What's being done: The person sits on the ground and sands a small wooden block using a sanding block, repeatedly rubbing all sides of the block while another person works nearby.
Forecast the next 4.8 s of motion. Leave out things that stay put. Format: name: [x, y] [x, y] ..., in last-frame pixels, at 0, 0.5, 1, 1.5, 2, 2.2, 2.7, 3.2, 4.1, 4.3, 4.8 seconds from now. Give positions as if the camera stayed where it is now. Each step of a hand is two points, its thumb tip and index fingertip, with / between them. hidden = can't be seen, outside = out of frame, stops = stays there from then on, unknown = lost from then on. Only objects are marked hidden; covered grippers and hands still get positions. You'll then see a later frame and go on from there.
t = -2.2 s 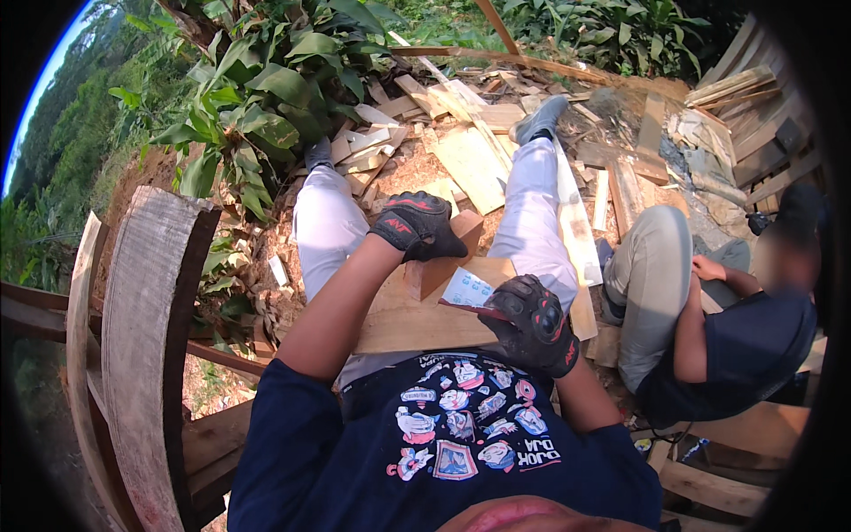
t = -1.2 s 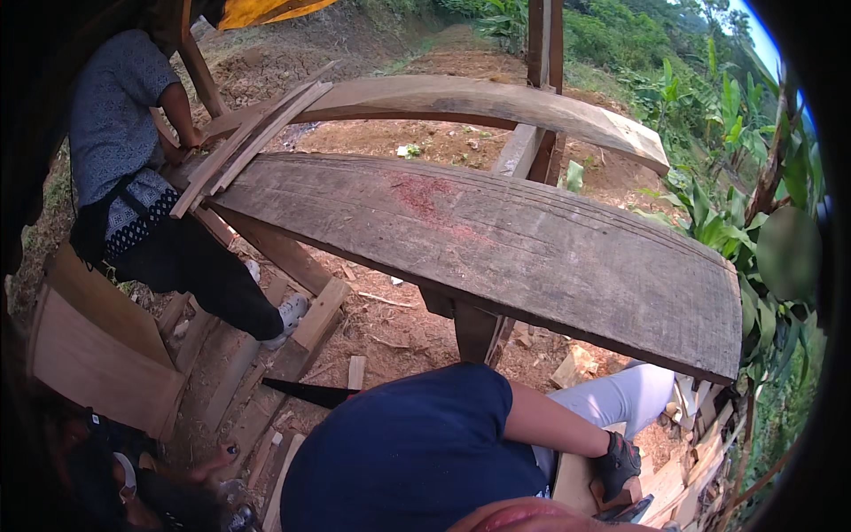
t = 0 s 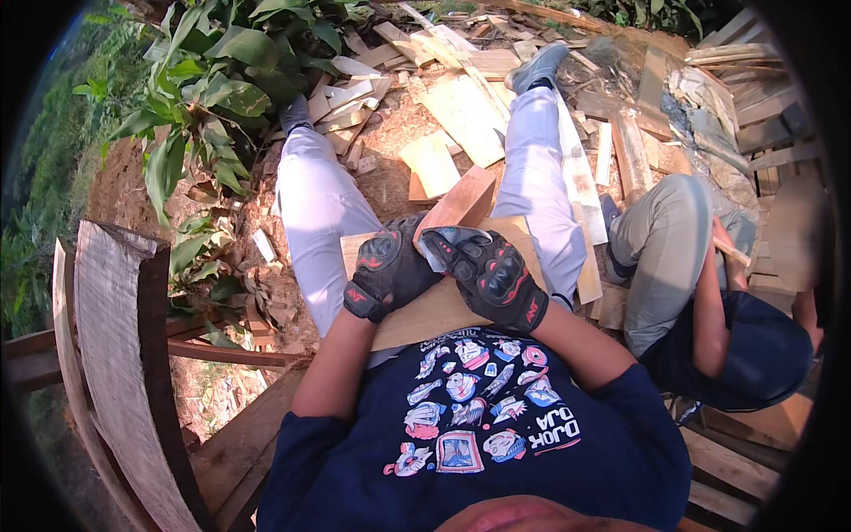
reddish-brown wooden block: [456, 213] [448, 218] [449, 244] [450, 238] [468, 224] [462, 226] [453, 230] [456, 232] [439, 250] [439, 242] [450, 238]
folded sandpaper with pale blue backing: [444, 243] [488, 179] [443, 222] [441, 222] [420, 185] [412, 189] [398, 180] [396, 184] [391, 185] [391, 183] [397, 186]
left hand: [454, 256]/[446, 219] [448, 255]/[436, 220] [444, 254]/[432, 204] [458, 250]/[457, 206] [427, 222]/[452, 176] [406, 220]/[435, 173] [393, 217]/[412, 159] [396, 220]/[405, 166] [389, 218]/[406, 169] [389, 216]/[410, 166] [403, 222]/[414, 172]
right hand: [467, 253]/[442, 226] [492, 218]/[483, 183] [481, 245]/[465, 207] [474, 244]/[469, 201] [490, 241]/[497, 212] [477, 246]/[490, 213] [470, 245]/[482, 212] [471, 242]/[479, 216] [454, 306]/[434, 200] [455, 302]/[436, 186] [493, 241]/[436, 184]

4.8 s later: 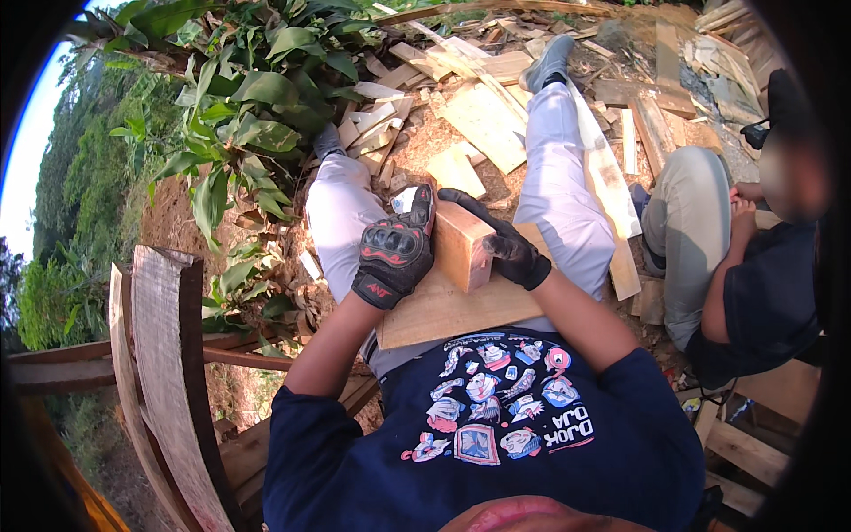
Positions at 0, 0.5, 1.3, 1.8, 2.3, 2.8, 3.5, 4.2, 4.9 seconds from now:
reddish-brown wooden block: [460, 245] [428, 218] [453, 230] [464, 245] [466, 244] [467, 245] [462, 243] [447, 223] [447, 218]
folded sandpaper with pale blue backing: [412, 201] [443, 222] [432, 221] [428, 206] [435, 221] [430, 213] [419, 198] [448, 218] [467, 238]
left hand: [421, 234]/[426, 187] [447, 253]/[452, 204] [433, 253]/[446, 200] [435, 238]/[438, 188] [447, 253]/[444, 221] [441, 256]/[447, 212] [432, 230]/[430, 185] [458, 257]/[460, 212] [462, 278]/[464, 222]
right hand: [495, 243]/[447, 195] [482, 205]/[446, 198] [431, 179]/[413, 185] [431, 198]/[421, 196] [433, 187]/[419, 192] [432, 189]/[419, 194] [431, 183]/[417, 192] [441, 188]/[422, 193] [429, 196]/[421, 196]

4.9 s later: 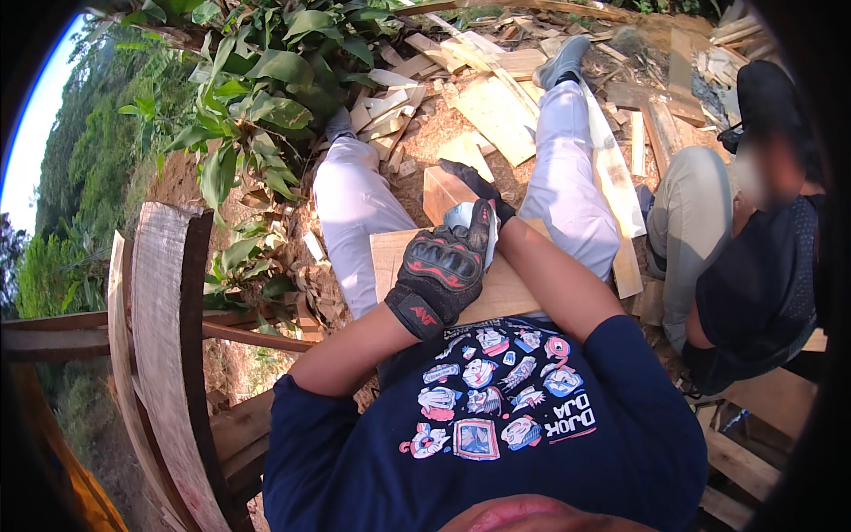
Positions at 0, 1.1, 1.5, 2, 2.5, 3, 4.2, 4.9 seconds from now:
reddish-brown wooden block: [451, 205] [453, 210] [453, 210] [450, 207] [451, 199] [465, 224] [476, 228] [475, 233]
folded sandpaper with pale blue backing: [471, 221] [483, 219] [481, 218] [479, 213] [482, 205] [416, 183] [446, 191] [432, 186]
left hand: [465, 261]/[469, 204] [468, 247]/[484, 205] [465, 245]/[481, 201] [485, 242]/[488, 204] [481, 232]/[490, 194] [416, 206]/[424, 165] [441, 226]/[449, 181] [433, 216]/[437, 171]
right hand: [434, 182]/[426, 183] [442, 196]/[425, 191] [442, 184]/[422, 187] [447, 194]/[428, 192] [448, 188]/[429, 186] [443, 177]/[425, 179] [448, 184]/[428, 186] [447, 198]/[436, 186]

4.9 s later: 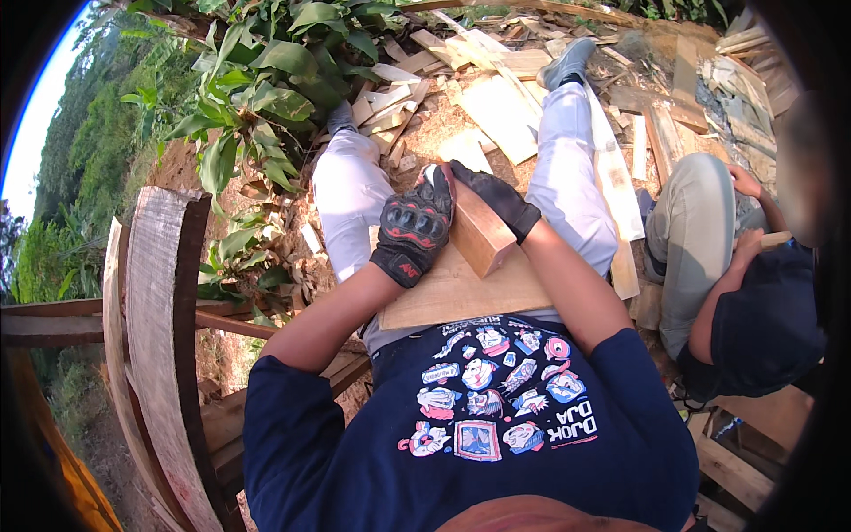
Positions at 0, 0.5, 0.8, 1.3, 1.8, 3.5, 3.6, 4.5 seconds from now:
reddish-brown wooden block: [476, 229] [476, 231] [475, 234] [477, 238] [481, 219] [480, 234] [473, 233] [462, 216]
folded sandpaper with pale blue backing: [436, 178] [430, 170] [420, 186] [429, 180] [456, 211] [471, 203] [438, 172] [482, 221]
left hand: [435, 209]/[442, 164] [434, 200]/[429, 155] [433, 211]/[417, 170] [438, 209]/[427, 179] [471, 254]/[462, 239] [455, 239]/[473, 194] [432, 211]/[449, 165] [460, 247]/[490, 210]
right hand: [450, 191]/[439, 180] [453, 197]/[440, 175] [439, 198]/[421, 176] [447, 201]/[426, 170] [456, 193]/[448, 176] [459, 183]/[442, 175] [447, 198]/[438, 178] [456, 193]/[446, 176]

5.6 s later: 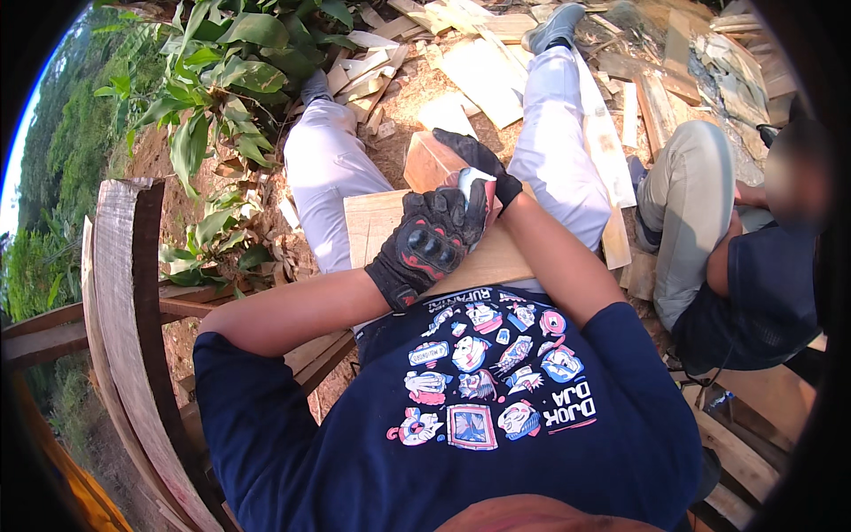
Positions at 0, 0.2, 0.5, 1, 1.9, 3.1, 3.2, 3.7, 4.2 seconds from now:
reddish-brown wooden block: [440, 173] [442, 171] [464, 200] [456, 189] [473, 178] [485, 178] [482, 178] [493, 154] [468, 199]
folded sandpaper with pale blue backing: [477, 188] [483, 189] [431, 138] [392, 116] [427, 118] [447, 101] [441, 103] [434, 82] [454, 95]
left hand: [457, 220]/[486, 180] [463, 216]/[493, 178] [423, 175]/[438, 127] [404, 127]/[397, 103] [411, 124]/[405, 110] [445, 115]/[449, 110] [442, 112]/[441, 109] [440, 115]/[438, 107] [449, 110]/[456, 97]
right hand: [435, 171]/[427, 141] [434, 179]/[432, 136] [432, 153]/[424, 143] [447, 149]/[435, 136] [502, 191]/[512, 174] [538, 173]/[502, 180] [532, 174]/[503, 186] [533, 178]/[488, 189] [488, 132]/[509, 101]

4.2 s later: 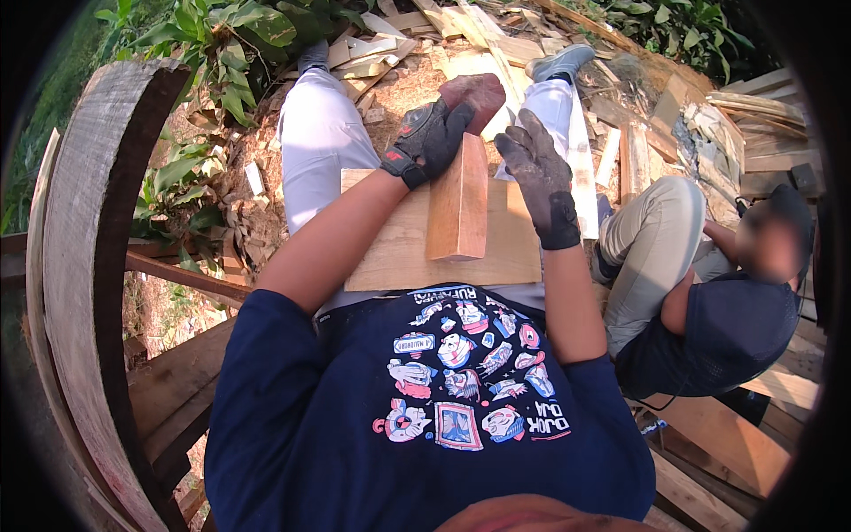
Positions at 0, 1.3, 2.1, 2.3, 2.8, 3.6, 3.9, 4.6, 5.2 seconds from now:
reddish-brown wooden block: [459, 199] [470, 208] [479, 220] [480, 219] [480, 221] [467, 226] [458, 218] [467, 219] [471, 220]
folded sandpaper with pale blue backing: [473, 98] [520, 152] [517, 162] [515, 167] [513, 174] [492, 168] [497, 166] [498, 166] [503, 161]
left hand: [467, 110]/[472, 101] [484, 131]/[468, 144] [501, 196]/[465, 176] [505, 212]/[464, 174] [504, 228]/[459, 179] [488, 219]/[460, 176] [480, 214]/[457, 174] [493, 216]/[466, 174] [494, 217]/[462, 178]
right hand: [500, 141]/[522, 119] [515, 167]/[516, 143] [522, 177]/[518, 154] [512, 182]/[511, 158] [509, 191]/[511, 167] [484, 173]/[492, 168] [501, 172]/[500, 162] stops

